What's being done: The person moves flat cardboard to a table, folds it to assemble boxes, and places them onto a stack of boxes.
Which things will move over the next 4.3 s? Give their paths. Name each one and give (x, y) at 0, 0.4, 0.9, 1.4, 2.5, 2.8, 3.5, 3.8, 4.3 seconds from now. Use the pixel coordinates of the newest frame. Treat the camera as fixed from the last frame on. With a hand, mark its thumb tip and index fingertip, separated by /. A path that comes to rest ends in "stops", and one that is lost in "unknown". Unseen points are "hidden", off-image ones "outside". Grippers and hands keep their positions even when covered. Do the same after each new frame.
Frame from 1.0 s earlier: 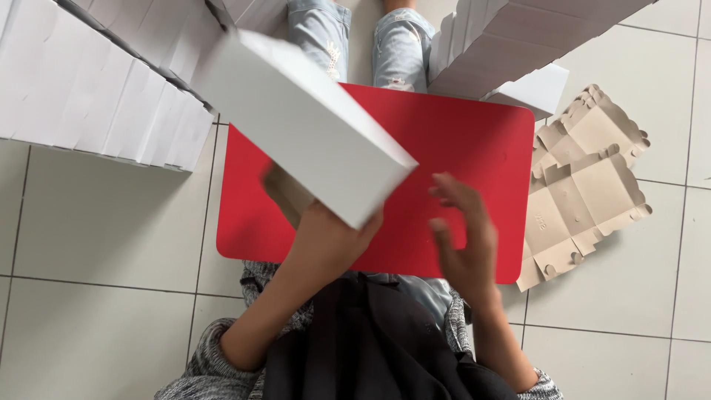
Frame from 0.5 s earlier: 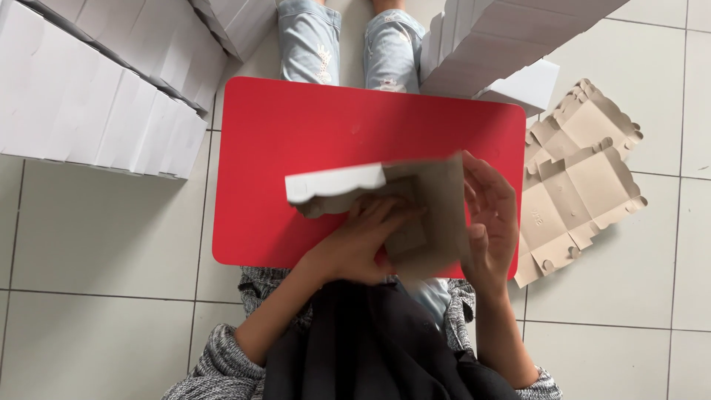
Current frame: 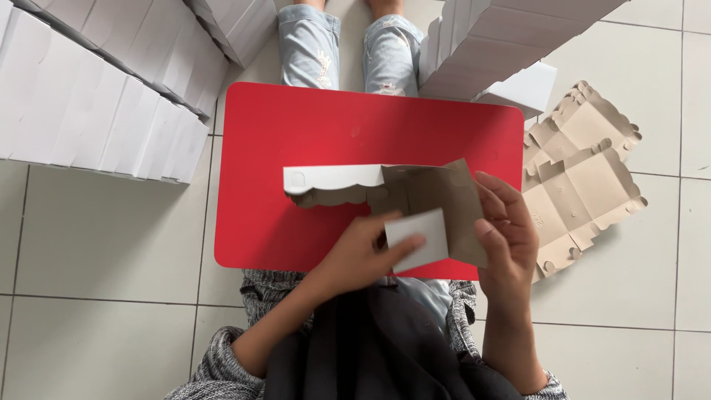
partly folded white cardboard box: (391, 203) (370, 191) (390, 196) (367, 188) (368, 199) (369, 196) (362, 194) stops
left hand: (424, 243)/(406, 249) (388, 190)/(401, 194) (391, 162)/(398, 177) (398, 185)/(377, 172) (414, 193)/(400, 189) (416, 189)/(406, 187) (412, 188)/(399, 191) (411, 192)/(396, 190) (412, 188)/(396, 182)
right hand: (481, 226)/(481, 178) (425, 233)/(441, 181) (483, 207)/(474, 173) (397, 207)/(397, 187) (418, 188)/(416, 190) (418, 188)/(415, 188) (408, 191)/(408, 193) stops

